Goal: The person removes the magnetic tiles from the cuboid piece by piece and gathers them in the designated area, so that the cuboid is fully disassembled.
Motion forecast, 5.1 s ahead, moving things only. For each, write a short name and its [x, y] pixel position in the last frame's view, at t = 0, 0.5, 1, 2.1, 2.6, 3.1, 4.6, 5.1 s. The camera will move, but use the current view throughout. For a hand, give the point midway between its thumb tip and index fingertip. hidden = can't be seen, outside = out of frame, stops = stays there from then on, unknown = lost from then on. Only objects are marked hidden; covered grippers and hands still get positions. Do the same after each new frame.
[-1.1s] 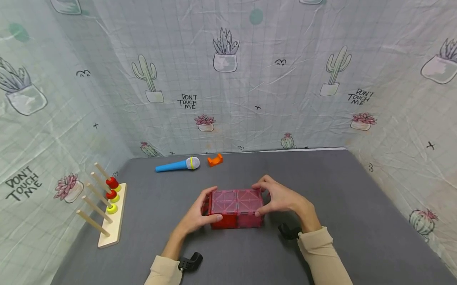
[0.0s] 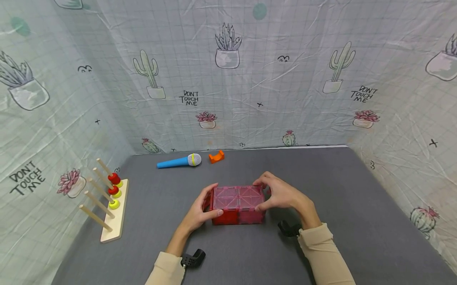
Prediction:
right hand: [253, 198] [253, 198] [253, 198] [253, 198] [253, 197] [254, 197] [254, 190] [256, 185]

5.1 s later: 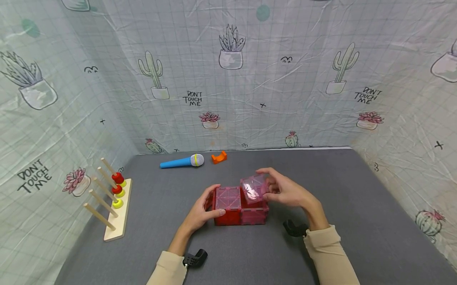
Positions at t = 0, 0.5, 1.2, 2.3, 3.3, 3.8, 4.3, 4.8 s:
pink square magnetic tile: [254, 188] [253, 187] [259, 177] [261, 167] [264, 161] [264, 160] [272, 161] [275, 161]
right hand: [259, 185] [261, 186] [267, 176] [270, 167] [271, 165] [271, 163] [278, 162] [280, 162]

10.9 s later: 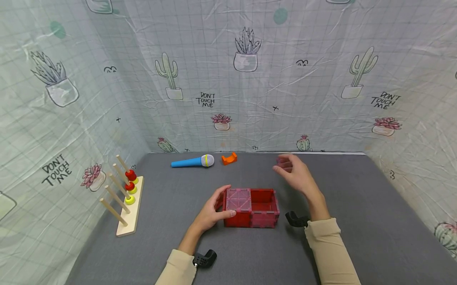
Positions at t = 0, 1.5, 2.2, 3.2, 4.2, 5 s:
right hand: [276, 163] [271, 166] [269, 169] [263, 170] [252, 185] [253, 198]

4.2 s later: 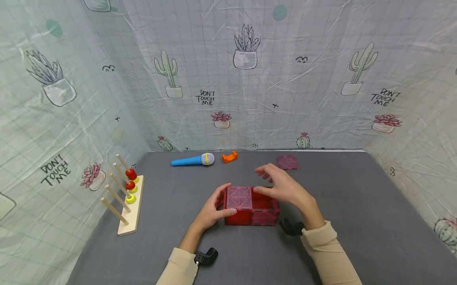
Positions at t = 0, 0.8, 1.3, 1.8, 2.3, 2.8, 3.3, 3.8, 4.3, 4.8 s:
right hand: [254, 181] [255, 194] [263, 191] [269, 192] [271, 194] [271, 194] [272, 194] stops

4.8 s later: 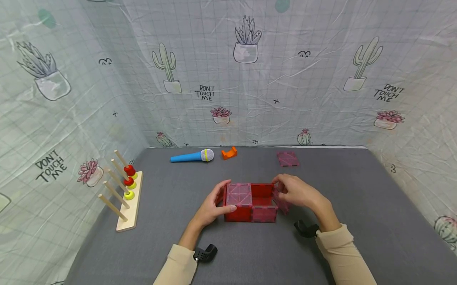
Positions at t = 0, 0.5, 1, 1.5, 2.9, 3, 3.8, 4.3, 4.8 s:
pink square magnetic tile: [281, 198] [282, 198] [284, 197] [283, 196] [283, 194] [283, 194] [284, 194] [284, 193] [287, 185]
right hand: [275, 189] [276, 190] [278, 191] [278, 193] [281, 192] [281, 192] [282, 190] [284, 187] [289, 180]

